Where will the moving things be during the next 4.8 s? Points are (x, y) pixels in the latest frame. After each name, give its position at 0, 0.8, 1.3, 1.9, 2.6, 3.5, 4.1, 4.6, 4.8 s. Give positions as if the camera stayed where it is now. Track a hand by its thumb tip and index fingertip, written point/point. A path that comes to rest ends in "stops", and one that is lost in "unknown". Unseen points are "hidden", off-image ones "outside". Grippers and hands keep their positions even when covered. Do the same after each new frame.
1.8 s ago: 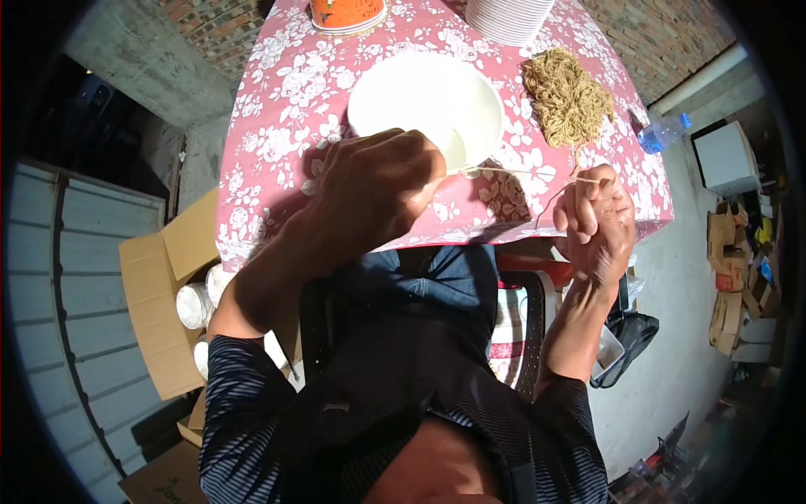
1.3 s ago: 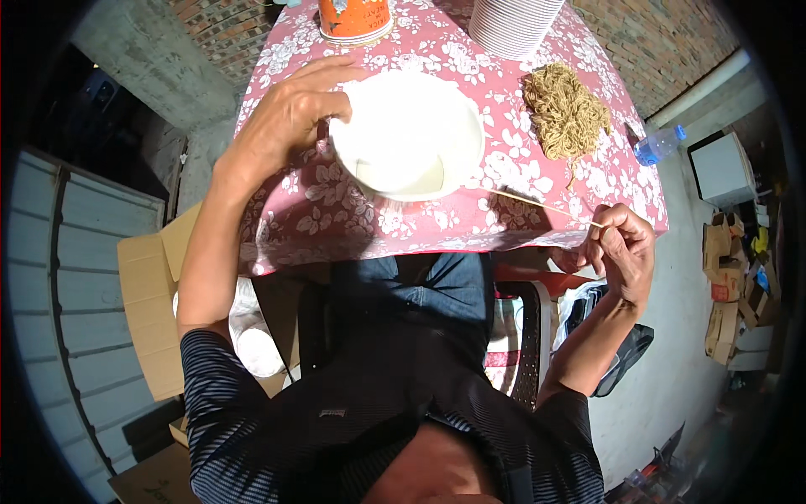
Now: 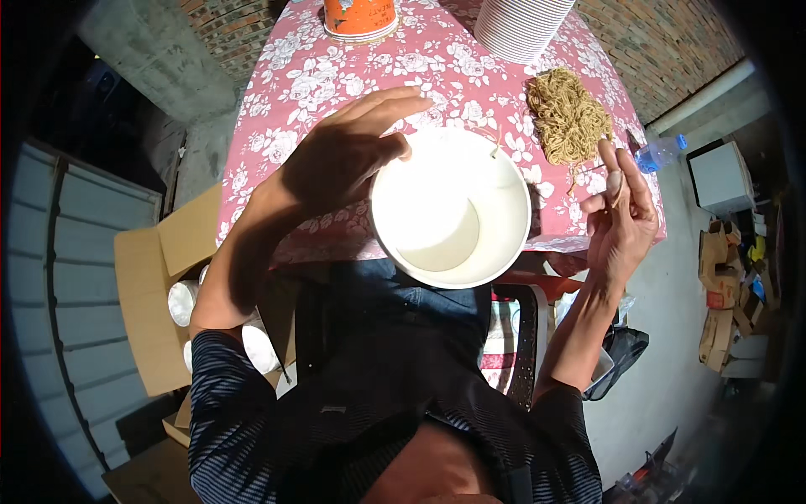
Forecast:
orange Halloween paper bucket: (450, 208) (422, 118) (440, 125) (433, 146) (413, 158) (418, 135) (429, 123) stops
piece of tan twine: (582, 171) (588, 174) (570, 164) (541, 150) (457, 142) (463, 167) (453, 178) stops
left hand: (404, 153)/(398, 148) (395, 159)/(402, 146) (411, 124)/(426, 100) (406, 95)/(433, 85) (402, 113)/(402, 110) (427, 166)/(426, 142) (430, 178)/(432, 150) (431, 185)/(449, 143) (434, 185)/(452, 142)
right hand: (622, 181)/(620, 151) (636, 171)/(625, 150) (628, 158)/(608, 147) (567, 143)/(543, 140) (462, 153)/(444, 154) (462, 176)/(461, 168) (461, 191)/(454, 201) stops

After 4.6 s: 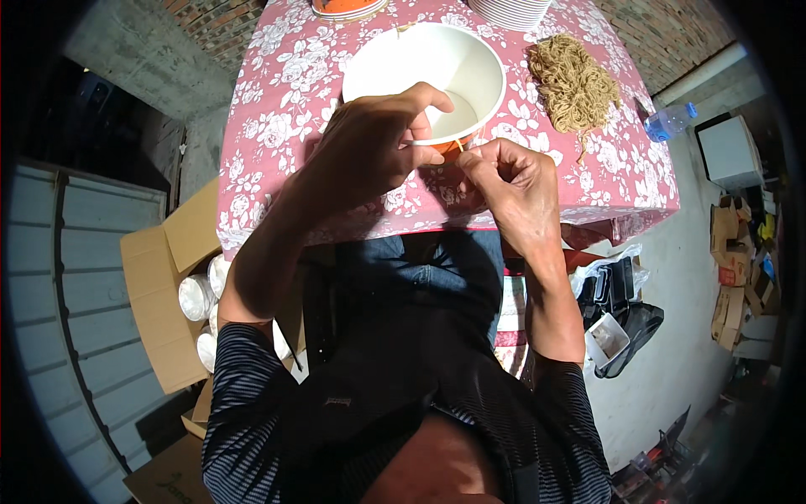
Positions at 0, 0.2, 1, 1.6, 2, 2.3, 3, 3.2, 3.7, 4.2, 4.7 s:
orange Halloween paper bucket: (426, 88) (428, 89) (426, 98) (424, 106) (449, 101) stops
piece of tan twine: (461, 146) (460, 146) (458, 154) (449, 150) (490, 138) (494, 138) (497, 109) (493, 102) (485, 128) (494, 143) (510, 145)
left hand: (430, 156)/(446, 111) (433, 157)/(449, 110) (454, 142)/(449, 134) (434, 135)/(430, 136) (458, 93)/(458, 102) (474, 133)/(465, 135) (482, 143)/(472, 146) (475, 123)/(465, 128) (473, 114)/(472, 107) (479, 159)/(488, 126) (484, 151)/(483, 139)
right hand: (469, 159)/(462, 171) (466, 158)/(461, 171) (466, 157)/(461, 173) (497, 120)/(492, 113) (494, 128)/(492, 125) (512, 127)/(505, 120) (495, 88)/(487, 83) (525, 116)/(517, 110) (494, 147)/(498, 139) (503, 156)/(511, 154) (507, 148)/(514, 133)

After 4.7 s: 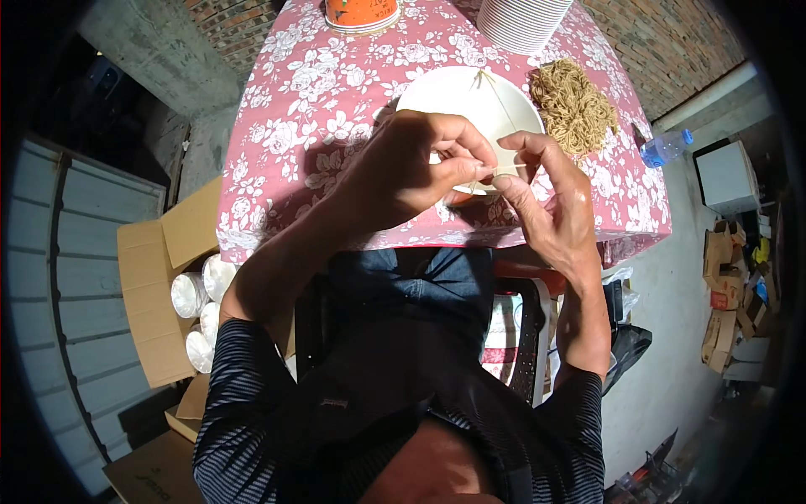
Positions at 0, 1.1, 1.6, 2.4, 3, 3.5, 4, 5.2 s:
orange Halloween paper bucket: (471, 132) (471, 132) (471, 132) (471, 132) (471, 132) (476, 150) (421, 129) outside
piece of tan twine: (506, 166) (497, 176) (485, 176) (509, 161) (504, 181) (527, 179) (450, 103) hidden
left hand: (482, 171)/(481, 159) (475, 171)/(466, 160) (469, 171)/(467, 164) (475, 176)/(472, 168) (468, 197)/(482, 180) (457, 205)/(453, 203) (395, 63)/(391, 52) (385, 129)/(380, 105)
right hand: (503, 169)/(511, 155) (490, 185)/(494, 187) (494, 186)/(498, 181) (503, 194)/(507, 194) (520, 180)/(524, 178) (589, 149)/(595, 157) (470, 186)/(500, 160) outside

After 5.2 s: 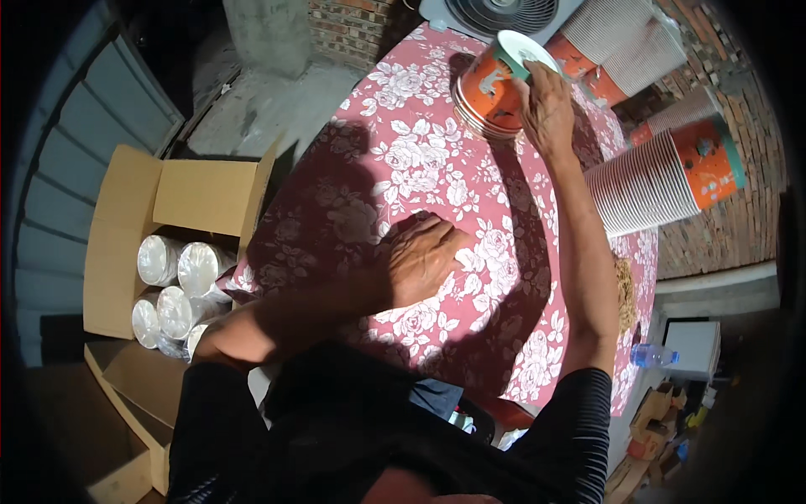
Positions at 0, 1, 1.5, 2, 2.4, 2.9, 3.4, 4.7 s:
orange Halloween paper bucket: (501, 83) (509, 98) stops
orange Halloween paper bucket: (708, 161) (700, 152) (710, 157) (728, 241) (583, 286) (538, 276) stops
left hand: (452, 264)/(461, 240) (667, 193)/(673, 190) (666, 194)/(670, 189) (739, 277)/(755, 245) (568, 291)/(594, 291) (504, 299)/(538, 283) (502, 306)/(521, 291) (496, 377)/(488, 379)
right hand: (516, 80)/(525, 63) (731, 145)/(728, 145) (749, 144)/(745, 149) (758, 255)/(744, 258) (548, 350)/(532, 350) (444, 397)/(427, 406) (614, 272)/(610, 290) (522, 387)/(538, 366)

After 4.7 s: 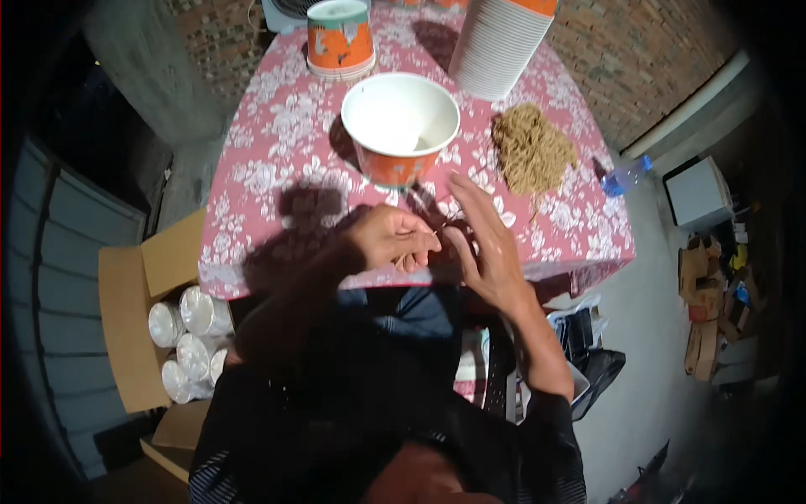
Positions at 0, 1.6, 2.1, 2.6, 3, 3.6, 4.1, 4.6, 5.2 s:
orange Halloween paper bucket: (401, 129) (410, 151) (407, 158) (405, 158) (408, 157) (402, 157) (390, 162) (403, 157) (424, 160)
piece of tan twine: (441, 228) (466, 186) (436, 182) (431, 180) (439, 181) (438, 186) (438, 193) (457, 192) (479, 192)
left hand: (432, 240)/(433, 250) (409, 150)/(414, 135) (413, 178)/(416, 145) (414, 179)/(419, 141) (420, 185)/(428, 152) (420, 193)/(433, 175) (423, 185)/(418, 182) (465, 165)/(462, 165) (465, 188)/(460, 196)
right hand: (452, 230)/(450, 200) (472, 193)/(467, 194) (442, 189)/(447, 191) (441, 187)/(446, 189) (445, 188)/(452, 192) (444, 195)/(449, 193) (455, 193)/(465, 170) (465, 200)/(467, 173) (502, 199)/(485, 186)

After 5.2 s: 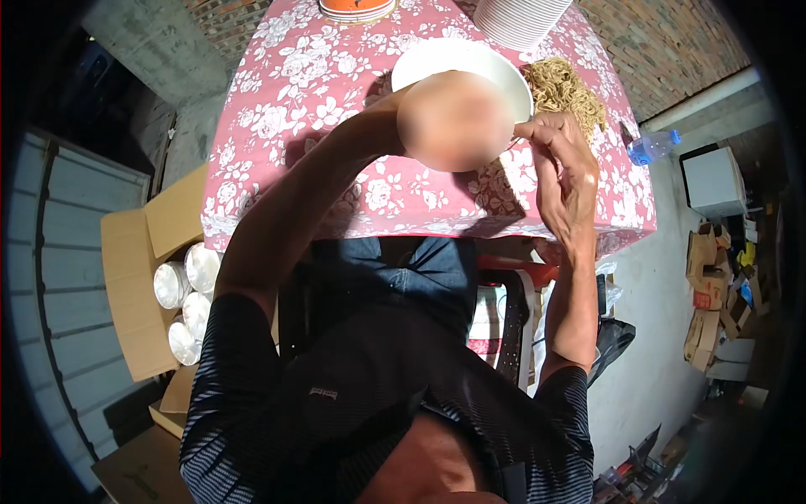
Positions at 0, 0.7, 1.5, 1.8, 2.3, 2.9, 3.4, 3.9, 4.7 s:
orange Halloween paper bucket: (462, 98) (462, 98) (462, 98) (462, 98) (462, 98) (462, 98) (462, 98) (461, 100) (428, 82)
piece of tan twine: (514, 139) (506, 144) (497, 143) (502, 146) (502, 152) (502, 143) (506, 142) (505, 149) (503, 167)
left hand: (500, 133)/(492, 143) (496, 149)/(512, 130) (485, 137)/(488, 135) (482, 125)/(482, 121) (486, 147)/(491, 139) (492, 140)/(506, 110) (495, 134)/(503, 107) (484, 151)/(497, 129) (411, 111)/(425, 106)
right hand: (539, 149)/(522, 133) (510, 158)/(510, 169) (495, 150)/(494, 139) (498, 152)/(498, 145) (507, 159)/(499, 153) (500, 148)/(500, 142) (505, 151)/(517, 147) (525, 152)/(522, 154) (568, 192)/(566, 192)

